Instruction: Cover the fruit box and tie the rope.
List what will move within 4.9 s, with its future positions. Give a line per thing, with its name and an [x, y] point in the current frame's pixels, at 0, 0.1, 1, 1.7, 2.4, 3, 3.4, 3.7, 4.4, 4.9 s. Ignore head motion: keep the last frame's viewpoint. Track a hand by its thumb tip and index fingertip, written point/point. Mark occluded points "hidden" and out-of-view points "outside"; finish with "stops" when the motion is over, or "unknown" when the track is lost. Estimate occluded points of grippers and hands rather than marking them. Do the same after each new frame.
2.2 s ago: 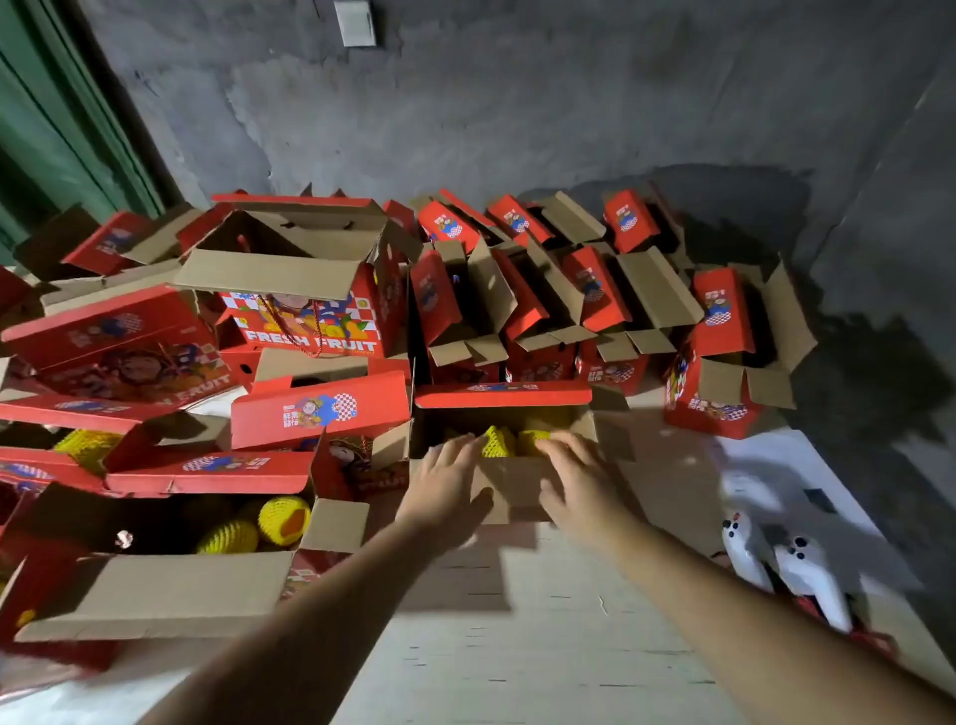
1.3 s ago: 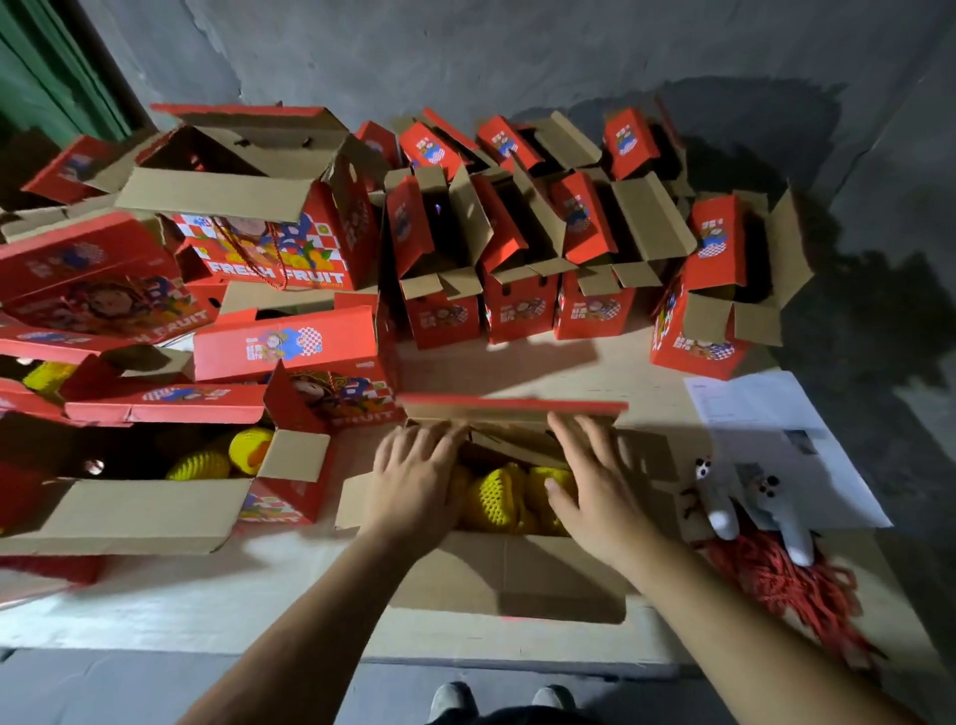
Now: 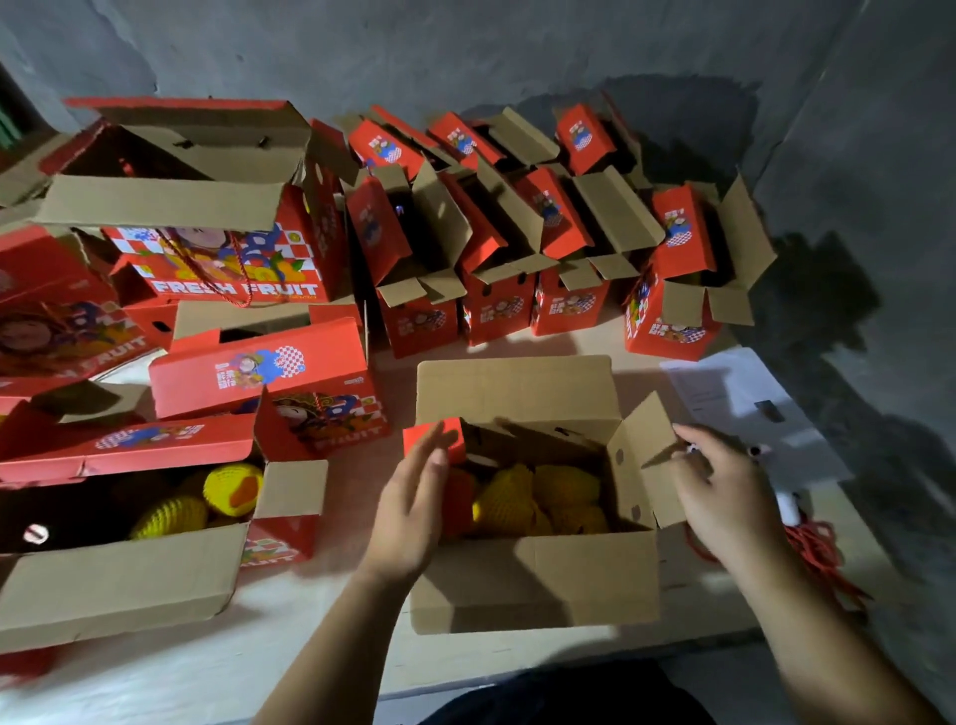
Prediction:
red fruit gift box with rope handles: [535, 501] [535, 500] [529, 498] [519, 491] [521, 495] [531, 502] [531, 502] [531, 500] [520, 489] [494, 489]
left hand: [446, 452]/[446, 419] [457, 476]/[470, 443] [466, 495]/[471, 475] [473, 491]/[473, 450] [498, 499]/[455, 427] [469, 485]/[429, 428] [490, 462]/[471, 399] [491, 451]/[465, 416] [453, 461]/[472, 400] [435, 478]/[448, 493]
right hand: [674, 455]/[674, 421] [653, 454]/[659, 406] [653, 565]/[631, 474] [581, 494]/[584, 449] [539, 523]/[567, 431] [573, 458]/[584, 434] [570, 461]/[574, 402] [570, 454]/[575, 404] [560, 459]/[606, 484] [546, 462]/[547, 428]

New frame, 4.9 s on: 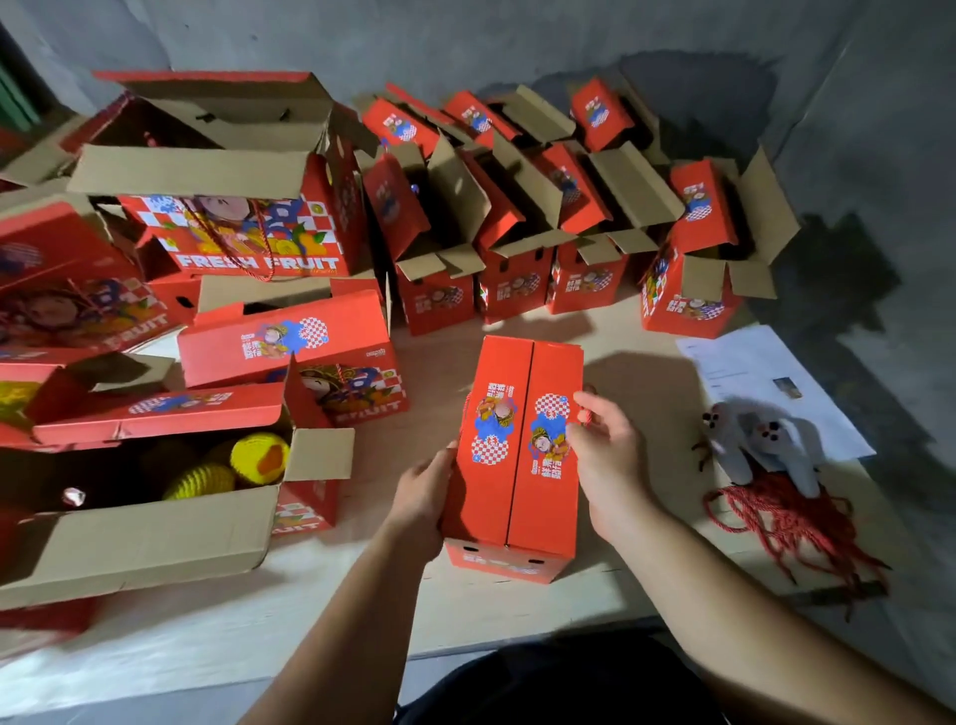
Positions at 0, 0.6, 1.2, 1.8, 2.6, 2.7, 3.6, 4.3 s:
red fruit gift box with rope handles: [517, 456] [514, 458] [524, 442] [519, 441] [531, 434] [548, 425] [540, 370] [541, 365]
left hand: [458, 447]/[471, 462] [471, 354]/[479, 355] [463, 420]/[471, 407] [442, 408]/[468, 395] [451, 429]/[461, 423] [445, 422]/[452, 413] [480, 369]/[468, 354] [473, 360]/[436, 334]
right hand: [569, 428]/[571, 396] [485, 437]/[512, 378] [512, 571]/[531, 528] [484, 486]/[464, 451] [493, 260]/[530, 317] [515, 182]/[519, 252] [559, 299]/[562, 302] [613, 394]/[637, 336]

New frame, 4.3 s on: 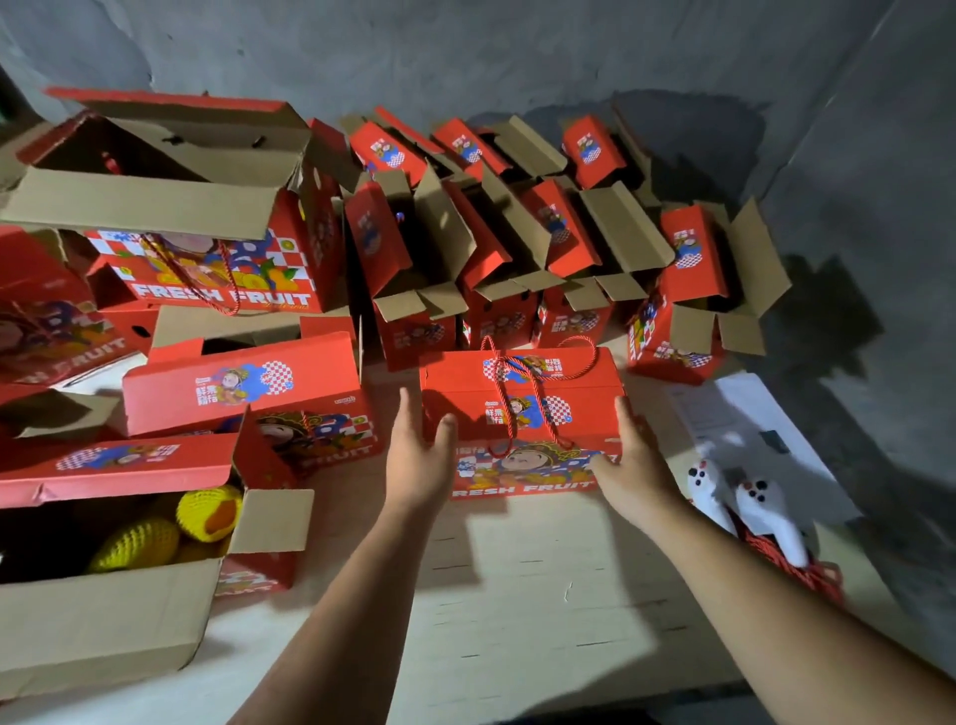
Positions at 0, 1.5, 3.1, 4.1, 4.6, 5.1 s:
red fruit gift box with rope handles: [696, 293] [841, 214] outside outside outside outside
left hand: [448, 415]/[410, 384] [697, 302]/[662, 294] [385, 572]/[426, 581] [446, 647]/[387, 510] [383, 549]/[378, 522] [440, 492]/[425, 460]
right hand: [597, 455]/[623, 393] [726, 329]/[721, 319] [680, 667]/[689, 659] [668, 564]/[658, 520] [640, 557]/[642, 494] [630, 528]/[635, 486]

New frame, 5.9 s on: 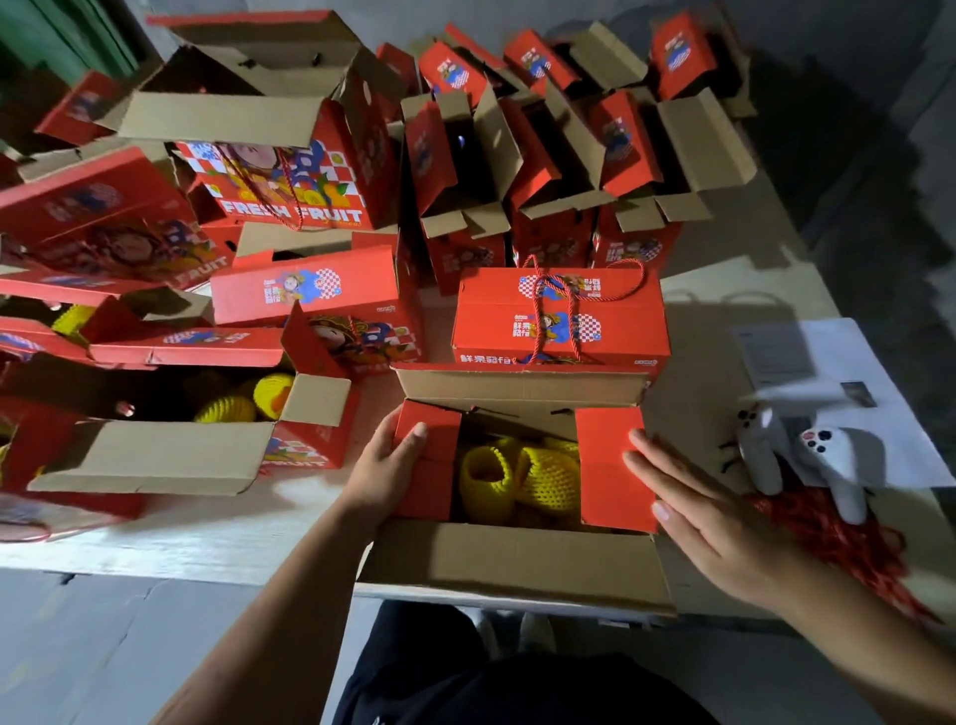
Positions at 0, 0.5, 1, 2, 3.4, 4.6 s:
red fruit gift box with rope handles: [518, 486] [520, 471] [522, 469] [522, 475] [521, 473] [511, 468]
left hand: [425, 429]/[417, 404] [388, 423]/[417, 412] [500, 526]/[452, 453] [481, 436]/[471, 380] [406, 425]/[434, 425] [366, 426]/[363, 438]
right hand: [656, 505]/[630, 446] [623, 466]/[638, 419] [557, 533]/[590, 465] [568, 438]/[567, 380] [481, 462]/[510, 387] [504, 393]/[500, 389]

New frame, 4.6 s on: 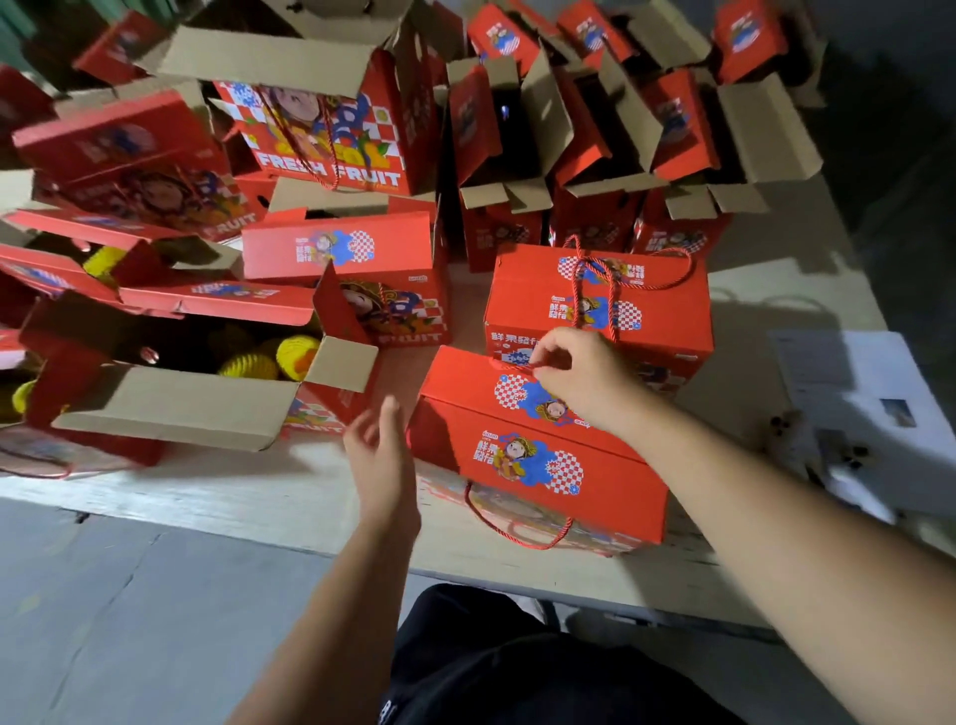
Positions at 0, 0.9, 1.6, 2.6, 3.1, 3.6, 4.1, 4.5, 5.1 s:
red fruit gift box with rope handles: [538, 453] [565, 458] [582, 439] [560, 426] [555, 424] [555, 426] [654, 191] [641, 208] [635, 201]
left hand: [394, 396]/[387, 408] [450, 303]/[480, 339] [398, 368]/[422, 363] [445, 391]/[467, 390] [444, 384]/[458, 388] [455, 396]/[461, 386] [522, 127]/[496, 114] [509, 134]/[514, 145] [518, 247]/[500, 215]
right hand: [537, 376]/[534, 371] [580, 328]/[588, 370] [594, 193]/[620, 244] [510, 418]/[534, 345] [626, 409]/[665, 349] [662, 384]/[658, 345] [811, 90]/[818, 63] [784, 122]/[784, 114] [677, 285]/[765, 270]

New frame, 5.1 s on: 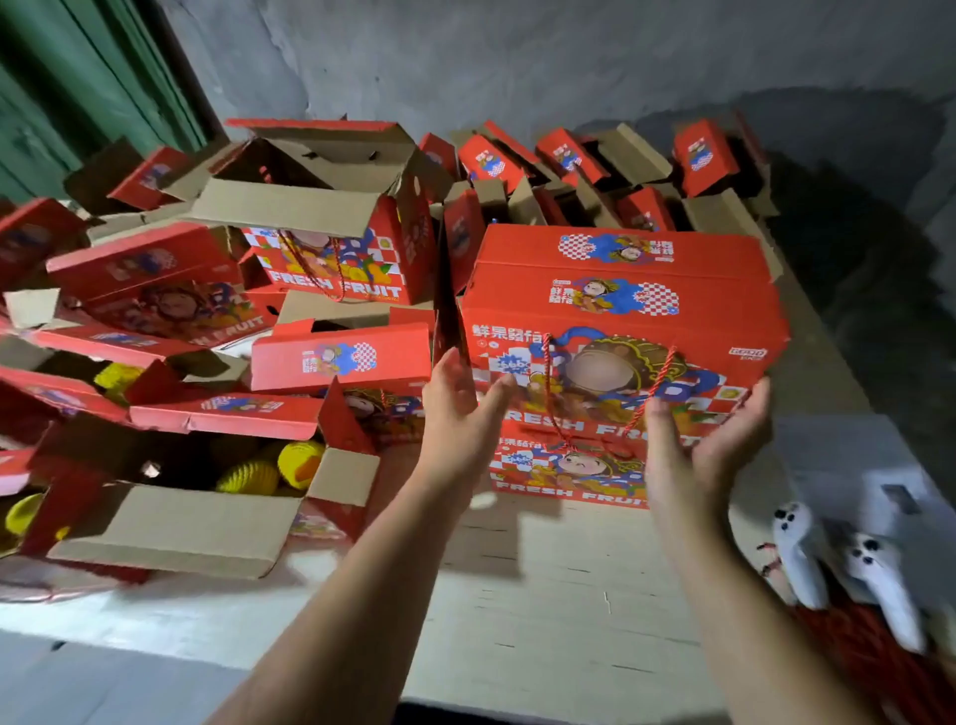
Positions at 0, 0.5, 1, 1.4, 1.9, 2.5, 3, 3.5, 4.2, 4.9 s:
red fruit gift box with rope handles: [615, 332] [600, 256] [609, 273] [604, 257] [572, 214] [592, 318] [621, 340] [639, 325] stops
red fruit gift box with rope handles: [209, 481] [209, 481] [209, 481] [209, 481] [209, 481] [209, 481] [209, 481] [209, 481] [241, 495] [523, 610]
left hand: [511, 371]/[493, 343] [508, 297]/[450, 261] [544, 275]/[495, 237] [551, 255]/[508, 224] [524, 226]/[475, 197] [535, 349]/[518, 312] [515, 374]/[463, 329] [182, 463]/[190, 443] [111, 476]/[154, 504] [417, 585]/[420, 565]
right hand: [662, 404]/[742, 384] [664, 279]/[689, 264] [568, 458]/[594, 429] [586, 412]/[602, 420] [554, 503]/[555, 454] [724, 337]/[689, 345] [760, 373]/[714, 383] [284, 504]/[328, 440] [361, 490]/[377, 458] [647, 618]/[691, 604]

